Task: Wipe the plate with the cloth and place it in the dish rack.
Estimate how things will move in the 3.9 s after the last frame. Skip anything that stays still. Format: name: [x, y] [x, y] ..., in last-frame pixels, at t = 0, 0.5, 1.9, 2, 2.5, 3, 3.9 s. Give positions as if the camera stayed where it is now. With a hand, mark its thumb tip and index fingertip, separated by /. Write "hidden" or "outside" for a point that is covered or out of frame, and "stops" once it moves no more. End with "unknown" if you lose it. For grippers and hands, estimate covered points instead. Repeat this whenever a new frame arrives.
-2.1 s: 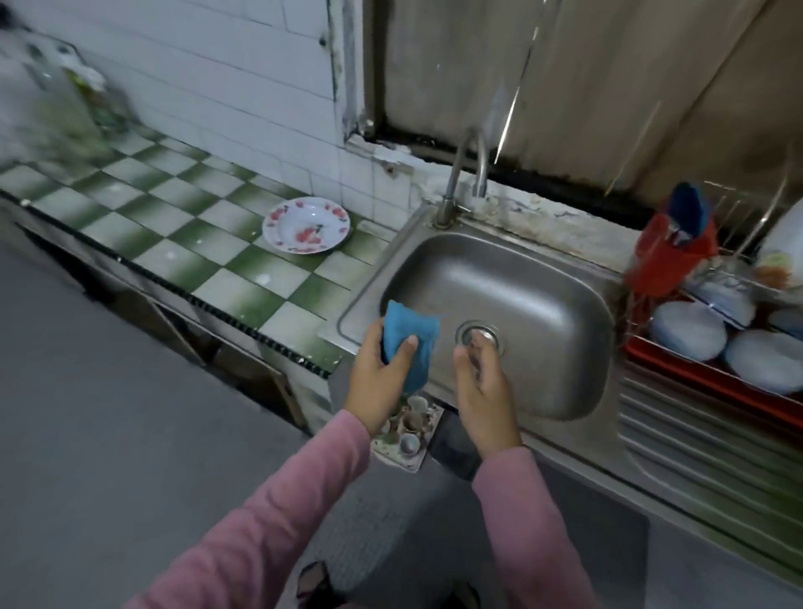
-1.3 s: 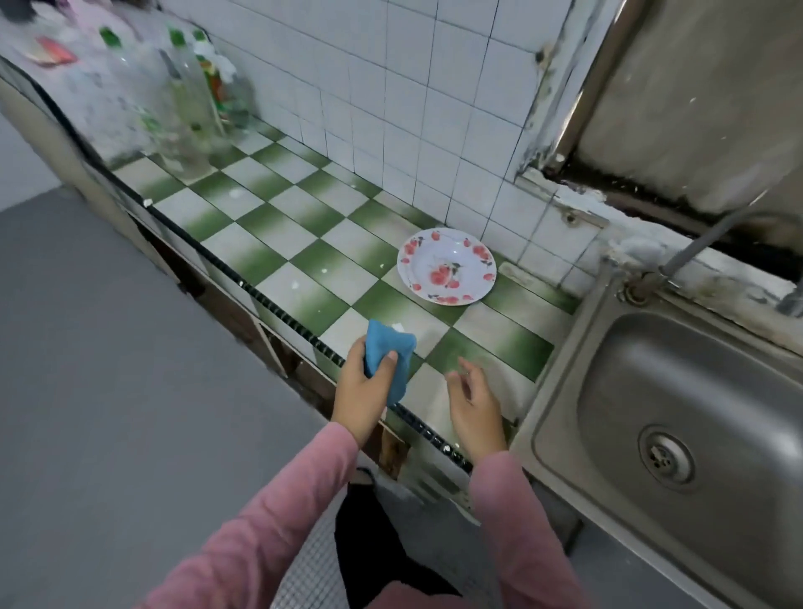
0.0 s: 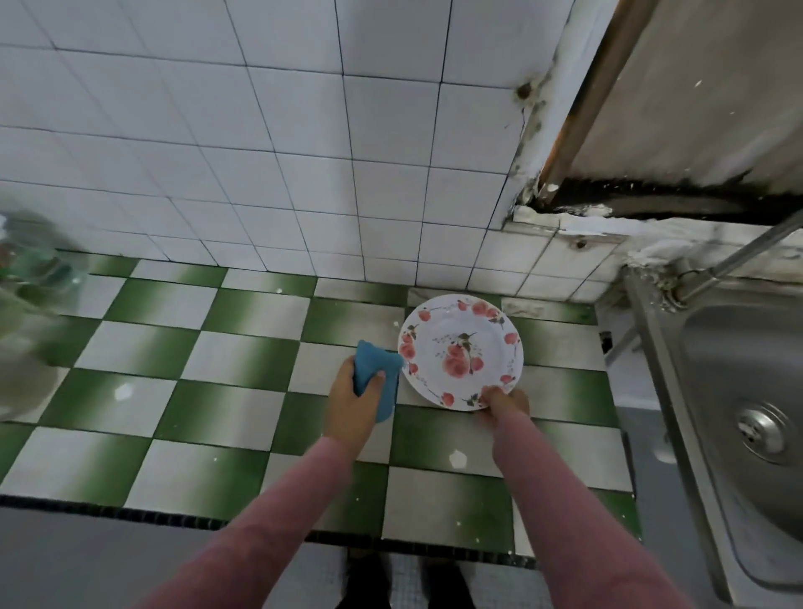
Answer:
white plate with red flowers: [460, 353] [466, 347] outside outside outside outside [743, 367]
blue cloth: [379, 375] [382, 365] outside outside outside outside [688, 372]
left hand: [380, 369]/[373, 357] [385, 360]/[377, 346] outside outside outside outside [724, 402]/[697, 345]
right hand: [485, 396]/[487, 393] [487, 399]/[494, 380] outside outside outside outside outside

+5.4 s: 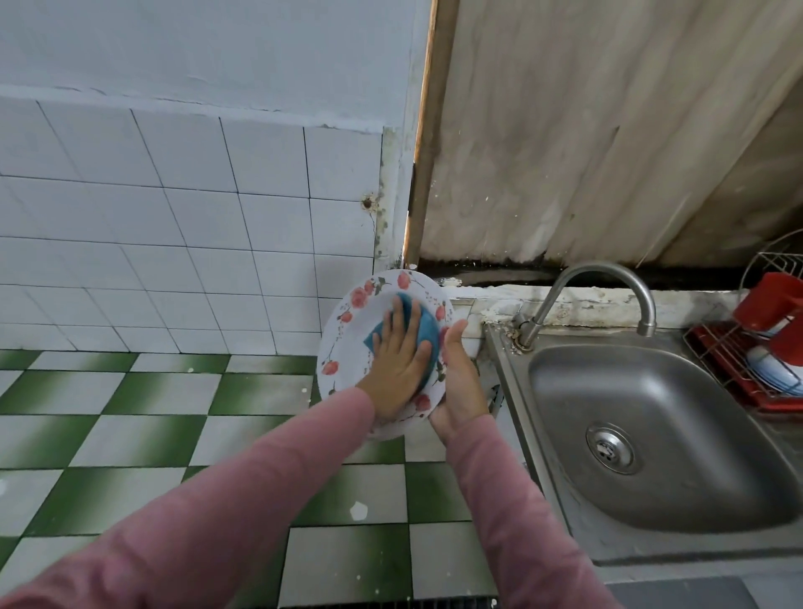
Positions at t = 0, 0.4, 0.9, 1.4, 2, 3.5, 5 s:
white plate with red flowers: [385, 353] [368, 360] [354, 366] [403, 360] [378, 371] [384, 347] [371, 356]
blue cloth: [408, 337] [392, 318] [401, 326] [374, 377] [382, 332] [287, 337] [352, 310]
left hand: [429, 341]/[412, 301] [415, 316]/[387, 278] [420, 337]/[403, 295] [395, 394]/[382, 357] [401, 339]/[390, 297] [304, 326]/[297, 318] [343, 284]/[352, 301]
right hand: [460, 320]/[419, 321] [449, 324]/[404, 326] [437, 335]/[396, 336] [470, 331]/[432, 332] [462, 349]/[407, 338] [457, 332]/[439, 331] [414, 322]/[383, 329]

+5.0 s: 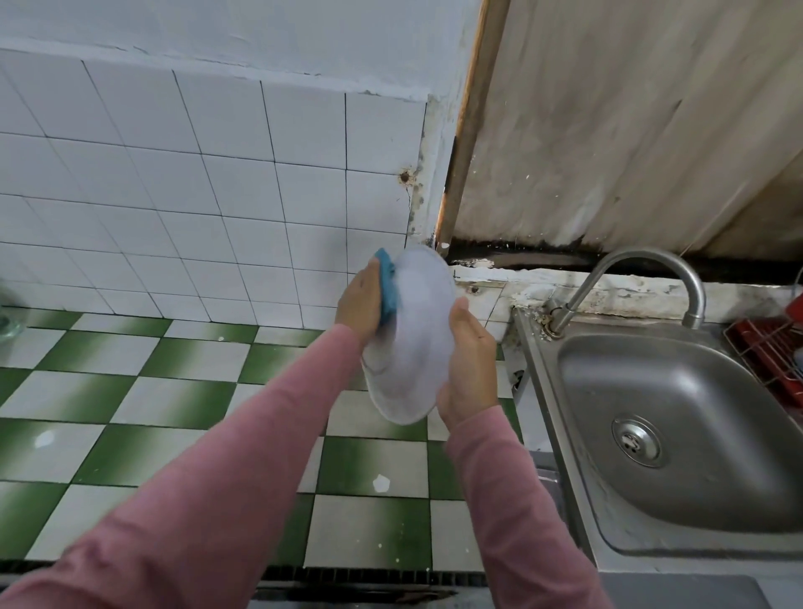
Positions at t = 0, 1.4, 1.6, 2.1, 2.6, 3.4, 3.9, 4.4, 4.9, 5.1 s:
white plate with red flowers: [409, 334] [358, 345] [354, 323] [349, 321] [374, 327] [411, 338] [402, 334] [504, 369] outside outside
blue cloth: [386, 286] [362, 292] [335, 292] [339, 336] [348, 304] [368, 298] [414, 339] [471, 358] outside outside
left hand: [379, 260]/[386, 278] [363, 265]/[369, 262] [317, 269]/[332, 280] [362, 359]/[366, 306] [364, 305]/[358, 285] [394, 308]/[365, 256] [447, 360]/[438, 315] [481, 346]/[491, 350] outside outside
right hand: [454, 301]/[422, 307] [412, 299]/[382, 302] [425, 306]/[393, 298] [430, 289]/[389, 284] [439, 274]/[428, 287] [484, 325]/[466, 314] [473, 324]/[451, 316] [548, 381]/[548, 362] outside outside

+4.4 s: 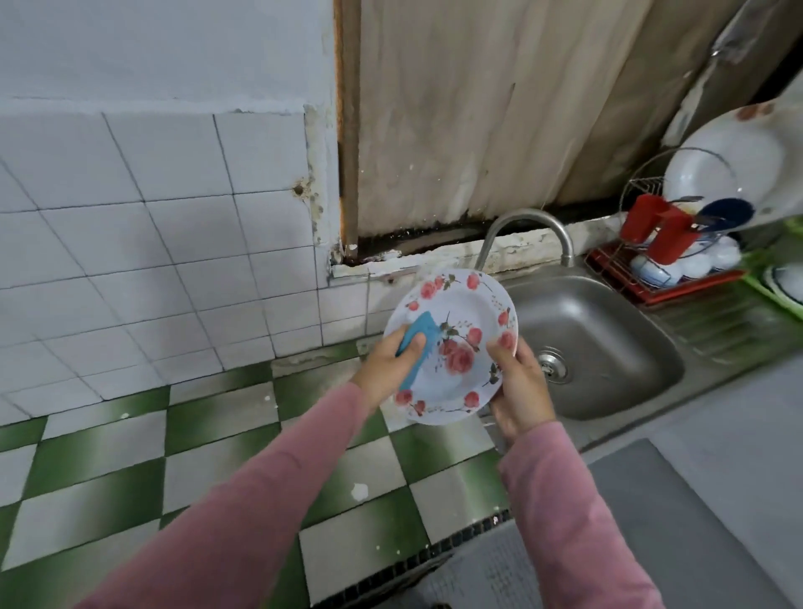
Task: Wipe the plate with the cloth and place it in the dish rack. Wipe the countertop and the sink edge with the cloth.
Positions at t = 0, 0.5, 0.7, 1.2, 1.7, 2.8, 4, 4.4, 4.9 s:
white plate with red flowers: [452, 347] [801, 400] outside outside outside outside outside hidden hidden
blue cloth: [418, 345] [685, 363] outside outside [796, 121] [757, 148] [678, 362] [580, 464] [431, 471]
left hand: [425, 333]/[432, 333] [698, 341]/[698, 343] outside outside outside/[782, 108] [772, 136]/[748, 133] [681, 341]/[662, 336] [589, 444]/[533, 445] [441, 495]/[431, 477]
right hand: [487, 344]/[482, 328] outside outside outside outside outside [686, 331]/[677, 338] [577, 416]/[594, 420] [412, 410]/[413, 406]

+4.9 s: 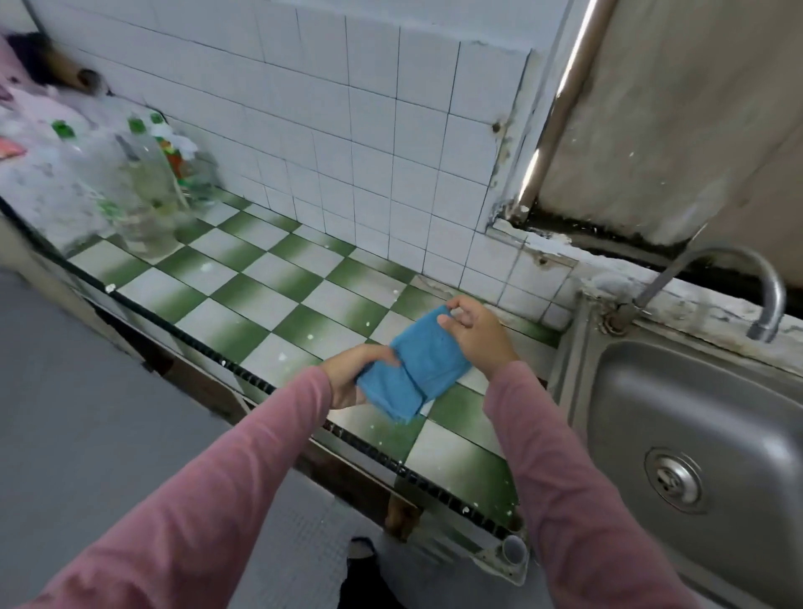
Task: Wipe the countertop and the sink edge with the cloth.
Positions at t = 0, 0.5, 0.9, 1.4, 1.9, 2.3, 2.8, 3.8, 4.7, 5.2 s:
blue cloth: [415, 364] [380, 318] [365, 300] [354, 285] [346, 295] [348, 313] [350, 353] [348, 372] [358, 369] [321, 375]
left hand: [403, 375]/[414, 370] [373, 321]/[380, 320] [360, 262]/[370, 294] [357, 270]/[364, 268] [348, 263]/[371, 292] [335, 251]/[367, 311] [330, 284]/[363, 336] [285, 315]/[291, 306] [278, 341]/[283, 322] [281, 353]/[285, 335]
right hand: [439, 318]/[442, 314] [401, 282]/[406, 277] [391, 282]/[392, 278] [324, 299]/[368, 267] [350, 310]/[366, 282] [326, 323]/[355, 300] [341, 343]/[349, 343] [353, 400]/[361, 357] [348, 383]/[365, 355] [320, 391]/[329, 362]

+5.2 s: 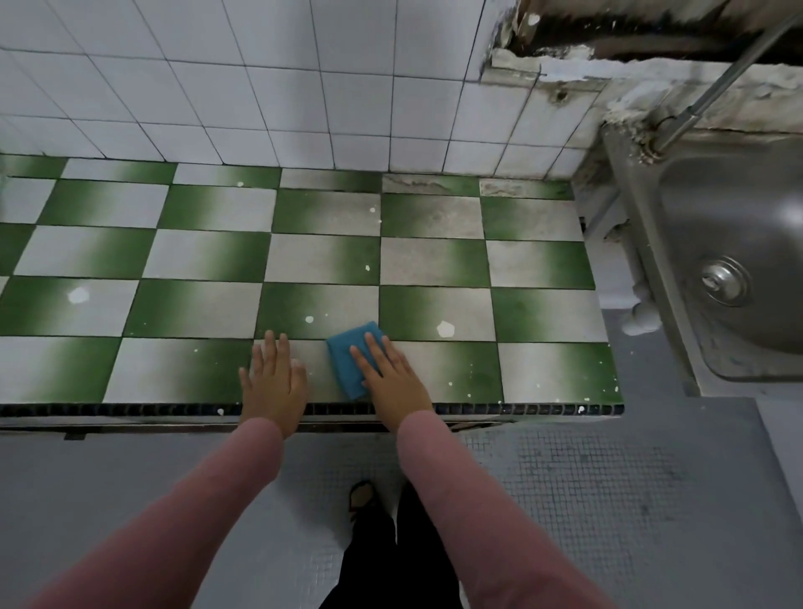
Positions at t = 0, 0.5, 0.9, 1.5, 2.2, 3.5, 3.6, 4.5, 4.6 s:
blue cloth: [358, 359] [535, 321] [443, 322] [455, 287] [475, 248] [356, 303] [360, 301] [289, 337] [306, 337]
left hand: [294, 362]/[280, 335] [376, 348]/[364, 317] [388, 317]/[374, 290] [423, 287]/[412, 258] [382, 284]/[366, 261] [258, 316]/[261, 296] [251, 322]/[255, 301] [233, 349]/[232, 317] [232, 349]/[232, 318]
right hand: [368, 378]/[359, 340] [524, 337]/[546, 309] [456, 337]/[446, 302] [461, 303]/[455, 267] [472, 261]/[476, 233] [358, 319]/[355, 284] [359, 320]/[358, 281] [302, 361]/[284, 320] [318, 359]/[303, 321]

